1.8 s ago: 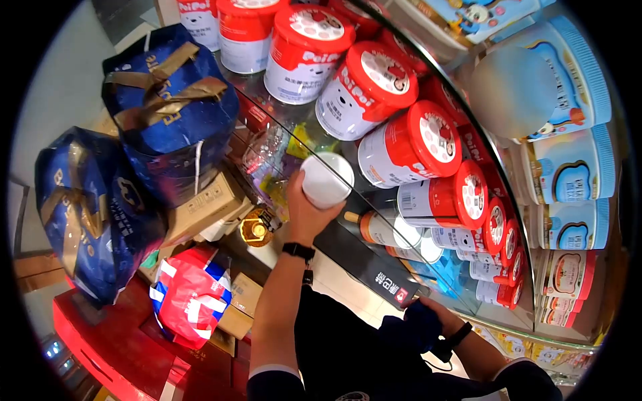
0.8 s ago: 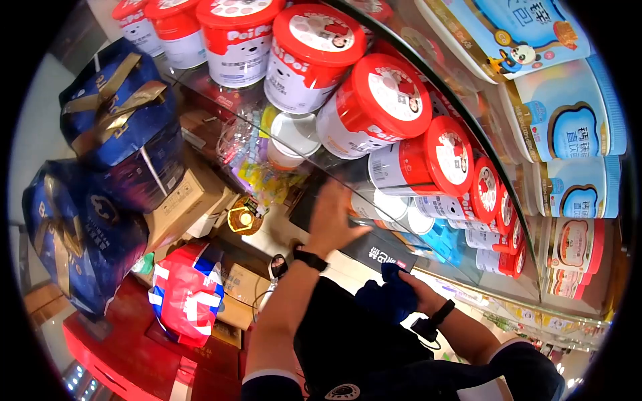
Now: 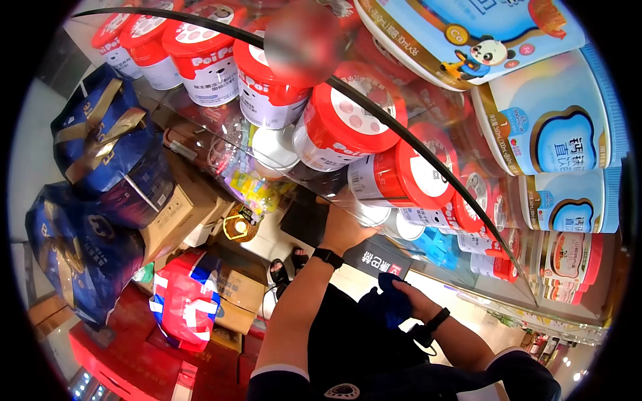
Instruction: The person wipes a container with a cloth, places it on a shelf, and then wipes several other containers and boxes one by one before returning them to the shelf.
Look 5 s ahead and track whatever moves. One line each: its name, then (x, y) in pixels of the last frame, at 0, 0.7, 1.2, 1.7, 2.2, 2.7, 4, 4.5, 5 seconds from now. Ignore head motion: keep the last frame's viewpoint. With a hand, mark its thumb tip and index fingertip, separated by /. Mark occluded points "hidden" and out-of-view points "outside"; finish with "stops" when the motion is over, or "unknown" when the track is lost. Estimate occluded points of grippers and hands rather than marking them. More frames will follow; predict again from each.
dark blue cloth: (386, 304) (383, 320) outside outside outside outside (319, 256) (346, 174) (314, 191)
white canister with orange base: (365, 208) (307, 319) outside outside outside outside (249, 327) (258, 287) (262, 273)
left hand: (382, 225)/(369, 192) (310, 341)/(265, 275) outside/(347, 390) outside/(341, 380) outside/(388, 382) outside/(369, 378) (232, 341)/(185, 301) (259, 305)/(216, 270) (273, 294)/(231, 253)
right hand: (394, 281)/(383, 284) (396, 306)/(379, 287) outside outside outside outside/(441, 399) (334, 264)/(333, 241) (337, 166)/(359, 156) (317, 212)/(313, 199)

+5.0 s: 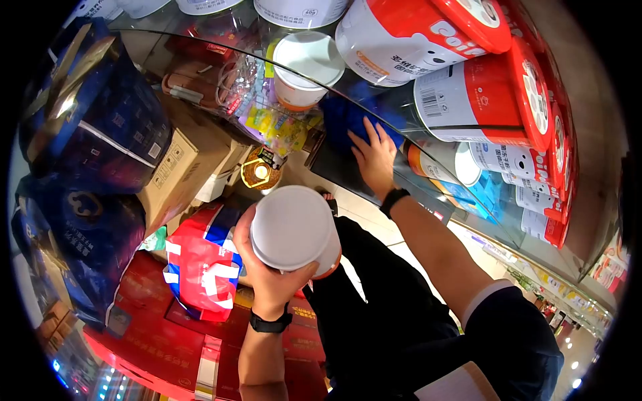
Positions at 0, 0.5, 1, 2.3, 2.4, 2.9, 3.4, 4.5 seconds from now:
dark blue cloth: (353, 122) (400, 211) (391, 220) (478, 284) (480, 285) (484, 278) (455, 237) (445, 216)
white canister with orange base: (295, 232) (361, 138) (388, 102) (374, 108) stops
white canister with orange base: (446, 162) (446, 162) (446, 162) (446, 162) (446, 162) (452, 160) (419, 177) (415, 175)
left hand: (312, 260)/(251, 210) (382, 164)/(341, 118) (403, 119)/(380, 71) (460, 209)/(463, 166) (473, 194)/(473, 156) (471, 182)/(468, 152) (431, 209)/(441, 163) (429, 211)/(417, 159)
right hand: (357, 149)/(352, 132) (415, 230)/(411, 210) (407, 238)/(402, 219) (489, 270)/(478, 264) (496, 271)/(482, 274) (489, 273)/(486, 273) (468, 232)/(460, 222) (451, 207)/(446, 194)

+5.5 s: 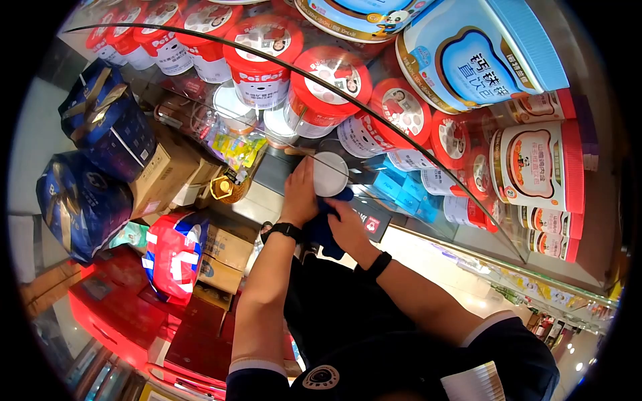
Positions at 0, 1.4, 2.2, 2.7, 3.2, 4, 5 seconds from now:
dark blue cloth: (327, 226) (324, 143) (337, 198) (345, 253) (361, 251) (389, 268) (396, 257)
white canister with orange base: (327, 174) (258, 245) (258, 233) (336, 166) (335, 152) stops
left hand: (327, 197)/(310, 157) (270, 265)/(252, 238) (270, 253)/(254, 221) (341, 184)/(338, 147) (358, 151)/(353, 134) (342, 248)/(340, 246) (375, 234)/(370, 230)
right hand: (330, 215)/(329, 198) (313, 142)/(323, 129) (324, 220)/(326, 203) (362, 269)/(357, 248) (378, 269)/(375, 250) (408, 263)/(394, 253) (431, 256)/(422, 251)

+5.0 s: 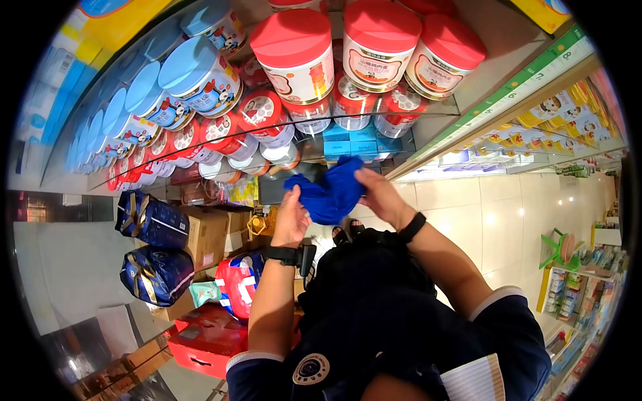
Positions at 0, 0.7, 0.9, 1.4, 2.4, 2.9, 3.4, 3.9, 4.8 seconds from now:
dark blue cloth: (329, 191) (361, 197) (378, 201) (402, 198) (345, 176) (370, 194) (367, 183) (342, 214) (325, 161)
small blue and yellow box: (337, 148) (337, 148) (337, 148) (339, 154) (336, 204) (336, 194) (315, 175) (289, 223) (297, 219)
left hand: (296, 185)/(305, 186) (355, 176)/(360, 185) (326, 167)/(316, 154) (332, 160)/(327, 149) (339, 213)/(329, 201) (337, 207)/(320, 190) (298, 182)/(285, 177) (286, 230)/(270, 226) (296, 227)/(280, 223)
right hand: (355, 174)/(348, 175) (367, 197)/(365, 187) (396, 201)/(392, 188) (414, 200)/(415, 184) (338, 182)/(358, 151) (359, 203)/(368, 173) (376, 164)/(361, 158) (340, 206)/(337, 196) (331, 169)/(323, 163)

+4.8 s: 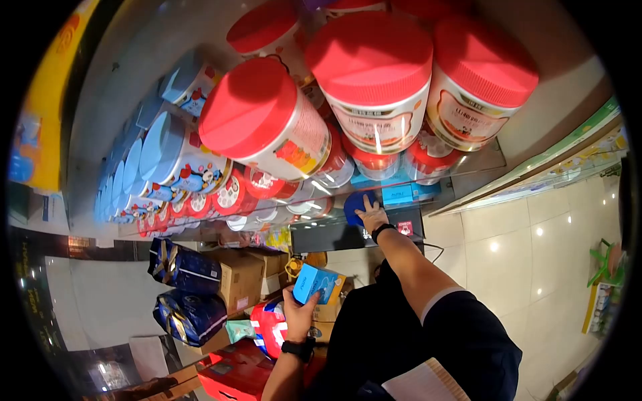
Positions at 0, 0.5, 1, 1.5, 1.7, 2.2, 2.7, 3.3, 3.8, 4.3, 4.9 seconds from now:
dark blue cloth: (358, 208) (396, 254) (439, 265) (441, 263) (440, 263) (427, 259) (347, 273) (396, 256) (382, 287) (349, 196) (364, 189)
small blue and yellow box: (318, 286) (319, 265) (327, 208) stops
small blue and yellow box: (366, 183) (366, 183) (366, 183) (366, 183) (370, 183) (365, 222) (342, 269) (335, 276) (325, 288) (328, 292) (321, 291)
left hand: (318, 293)/(301, 288) (323, 275)/(308, 269) (333, 217)/(319, 217) (359, 210)/(348, 202) (364, 186)/(354, 172) (366, 229)/(352, 218) (353, 271)/(322, 241) (342, 284)/(303, 253) (330, 293)/(300, 268) (334, 299)/(314, 285) (327, 298)/(311, 286)
right hand: (364, 216)/(356, 210) (411, 255)/(402, 247) (457, 273)/(447, 260) (460, 268)/(448, 253) (458, 270)/(446, 255) (446, 263)/(432, 251) (363, 296)/(339, 280) (411, 257)/(400, 236) (391, 281)/(383, 267) (356, 218)/(358, 192) (365, 192)/(364, 178)

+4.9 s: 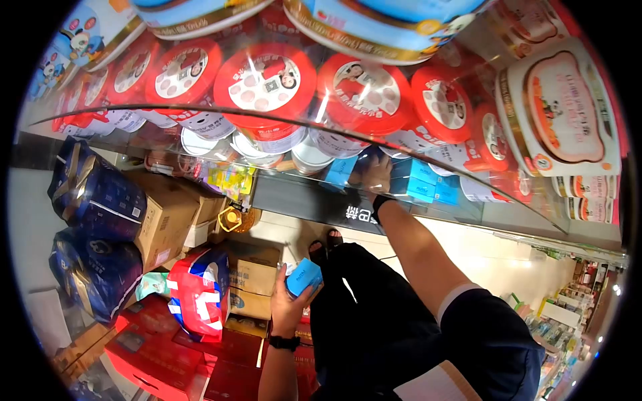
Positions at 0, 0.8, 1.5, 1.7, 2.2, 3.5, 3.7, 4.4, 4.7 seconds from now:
dark blue cloth: (369, 163) (386, 248) (430, 275) (452, 276) (462, 265) (465, 266) (469, 268) (469, 263) (468, 263)
small blue and yellow box: (304, 279) (350, 265) (364, 234) (368, 200) (361, 183) stops
small blue and yellow box: (416, 186) (416, 186) (416, 186) (416, 186) (416, 186) (416, 186) (416, 186) (422, 198) (420, 206)
left hand: (310, 289)/(286, 266) (334, 274)/(304, 245) (367, 244)/(350, 229) (374, 214)/(356, 205) (364, 196)/(350, 195) (413, 206)/(416, 175) (417, 197)/(421, 169) (409, 197)/(419, 170) (410, 212)/(418, 182)
right hand: (369, 167)/(375, 152) (394, 269)/(384, 241) (441, 284)/(433, 264) (465, 287)/(458, 264) (476, 280)/(467, 258) (481, 280)/(470, 261) stops

